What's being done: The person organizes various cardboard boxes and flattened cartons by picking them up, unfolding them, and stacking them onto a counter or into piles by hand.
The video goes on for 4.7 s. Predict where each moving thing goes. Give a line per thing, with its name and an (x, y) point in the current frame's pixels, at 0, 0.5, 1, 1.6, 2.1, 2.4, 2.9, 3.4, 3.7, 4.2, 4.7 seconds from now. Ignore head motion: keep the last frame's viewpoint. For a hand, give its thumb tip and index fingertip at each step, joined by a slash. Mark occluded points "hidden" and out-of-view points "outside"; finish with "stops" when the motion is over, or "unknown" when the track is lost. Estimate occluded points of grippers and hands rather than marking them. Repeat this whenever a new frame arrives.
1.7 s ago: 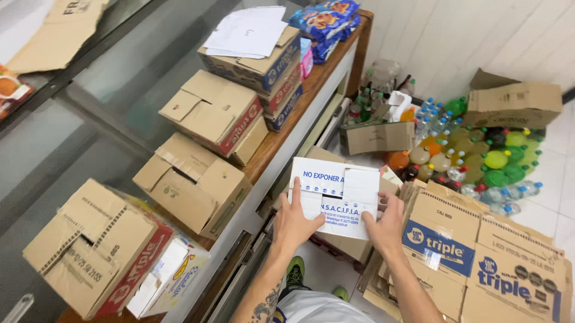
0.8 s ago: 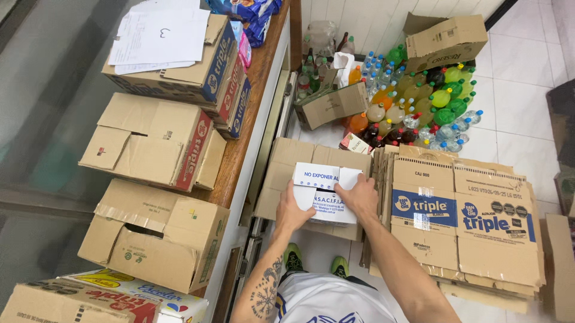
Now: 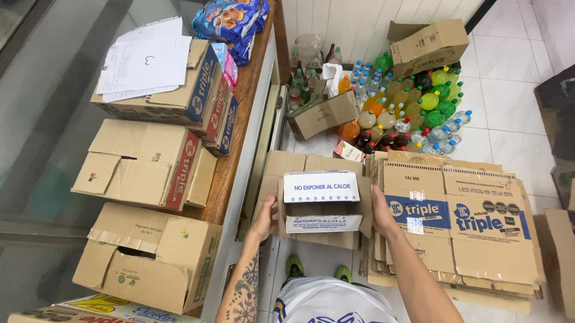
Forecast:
white and blue Guaymallen box: (322, 205) (316, 192) (317, 200) (321, 201) (323, 194) (319, 192) (361, 185) (423, 209) (444, 218) (449, 217) (457, 210)
left hand: (273, 194)/(284, 193) (276, 203)/(274, 186) (316, 211)/(276, 182) (309, 215)/(281, 176) (269, 194)/(274, 186) (278, 178)/(256, 172) (298, 169)/(292, 166) (364, 207)/(359, 199) (401, 222)/(384, 200) (398, 222)/(379, 202) (338, 217)/(313, 202)
right hand: (369, 174)/(360, 175) (355, 195)/(354, 178) (323, 194)/(350, 190) (337, 187)/(353, 184) (355, 241)/(360, 209) (361, 218)/(359, 207) (428, 219)/(427, 213) (485, 252)/(507, 240) (514, 250)/(533, 241) (507, 252)/(518, 238) (402, 232)/(401, 216)

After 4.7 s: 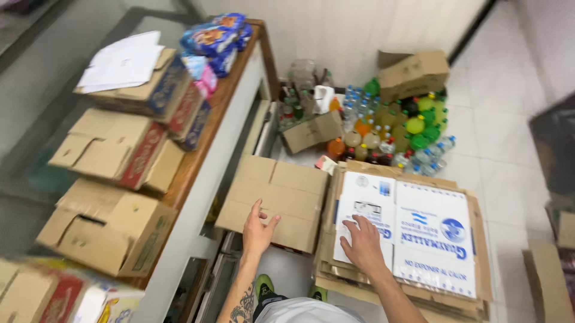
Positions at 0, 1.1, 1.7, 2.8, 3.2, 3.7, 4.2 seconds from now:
brown CadaDia box with green print: (108, 226) (108, 226) (111, 222) (246, 242) (265, 210) (269, 201) (269, 201)
left hand: (278, 216)/(260, 201) (131, 247)/(128, 237) (146, 248)/(146, 242) (153, 269)/(156, 258) (244, 226)/(217, 210) (253, 209)/(231, 193) (221, 198)/(223, 186)
right hand: (343, 238)/(344, 222) (171, 221)/(174, 212) (151, 210)/(160, 205) (291, 221)/(291, 207) (299, 185)/(307, 181) (272, 193)/(305, 178) (314, 196)/(322, 195)

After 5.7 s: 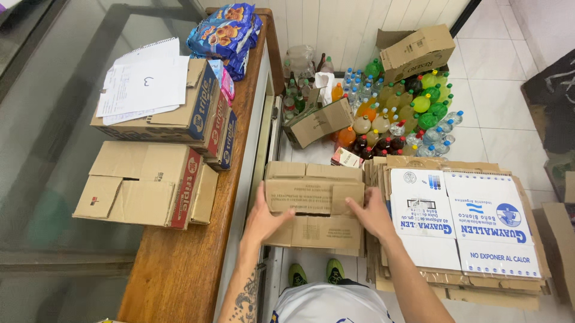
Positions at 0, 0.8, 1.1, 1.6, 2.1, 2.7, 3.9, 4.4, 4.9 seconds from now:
brown CadaDia box with green print: (314, 212) (314, 200) (316, 200) (310, 196) (322, 192) (397, 205) (458, 222) (455, 212) (455, 212)
left hand: (299, 213)/(263, 184) (292, 210)/(266, 175) (272, 201)/(259, 177) (247, 186)/(245, 181) (261, 171)/(249, 163) (317, 189)/(314, 180) (398, 226)/(381, 213) (366, 253)/(337, 241) outside
right hand: (346, 198)/(364, 195) (332, 192)/(360, 181) (361, 186)/(365, 183) (401, 228)/(371, 187) (378, 226)/(373, 220) (492, 228)/(490, 220) (525, 237)/(536, 231) (469, 242)/(469, 223) (359, 296)/(349, 273)

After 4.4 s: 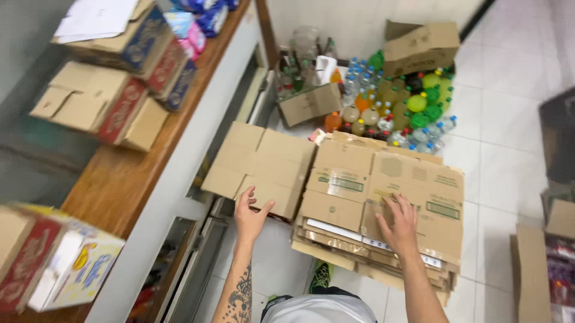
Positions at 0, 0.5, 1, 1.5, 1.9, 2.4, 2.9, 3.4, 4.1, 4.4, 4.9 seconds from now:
white and yellow Escolar box: (76, 265) (76, 265) (76, 265) (76, 265) (80, 259) (102, 213) (182, 206) (211, 212) (229, 179) (238, 172) (242, 163)
brown and red Triple box with dashed stripes: (22, 256) (22, 256) (22, 256) (8, 236) outside outside (45, 224) (73, 210) stops
left hand: (273, 202)/(253, 188) (151, 275)/(130, 266) outside outside outside outside (4, 283)/(20, 275) (77, 252)/(83, 261) (195, 183)/(166, 159) (210, 174)/(188, 155) (224, 163)/(210, 146)
right hand: (377, 215)/(383, 198) (251, 234)/(252, 215) (148, 260)/(145, 248) (75, 243)/(100, 232) (88, 236)/(103, 230) (156, 209)/(156, 206) (232, 219)/(230, 210) (256, 241)/(258, 222) (272, 162)/(281, 154) (276, 158)/(287, 151) (254, 156)/(281, 146)

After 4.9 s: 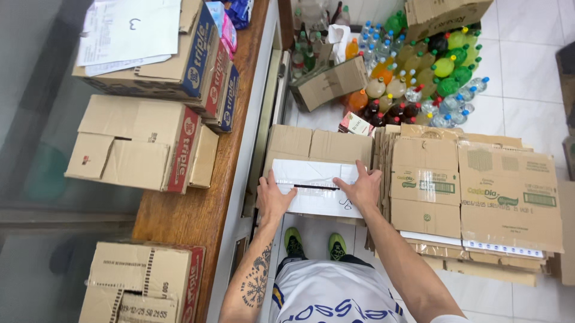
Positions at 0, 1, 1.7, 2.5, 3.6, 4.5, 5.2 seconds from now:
white and yellow Escolar box: (316, 188) (321, 189) (321, 179) (320, 177) (320, 172) (347, 192) (465, 194)
left hand: (295, 191)/(271, 172) (267, 182)/(268, 171) (252, 185)/(262, 183) (296, 185)/(273, 161) (249, 164)/(250, 152) (283, 166)/(277, 153) (420, 190)/(407, 160)
right hand: (334, 180)/(357, 163) (380, 173)/(376, 177) (375, 191)/(377, 186) (337, 173)/(369, 165) (368, 220)/(376, 185) (441, 208)/(445, 199) (560, 226)/outside

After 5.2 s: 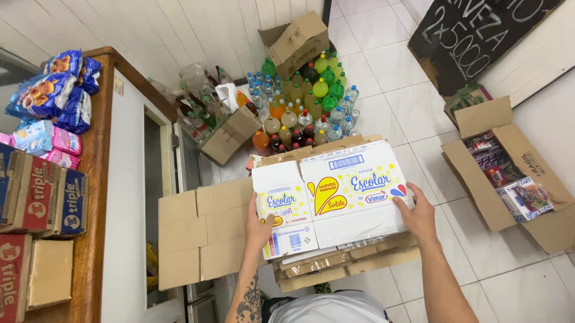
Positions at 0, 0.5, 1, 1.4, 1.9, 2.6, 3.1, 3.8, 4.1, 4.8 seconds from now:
brown and red Triple box with plain flaps: (13, 278) (13, 278) (13, 278) (13, 278) (13, 278) (13, 278) (4, 272) (115, 264) (188, 250) (209, 239)
left hand: (273, 215)/(256, 192) (278, 216)/(271, 203) (265, 218)/(258, 208) (200, 261)/(192, 250) outside outside outside outside outside (170, 274)/(142, 262)
right hand: (393, 198)/(407, 185) (389, 198)/(397, 187) (379, 199)/(384, 185) (317, 218)/(316, 206) (188, 281)/(187, 270) (115, 288)/(112, 281) (103, 262)/(100, 258) (141, 304)/(150, 273) (191, 286)/(204, 264) (212, 233)/(222, 222)

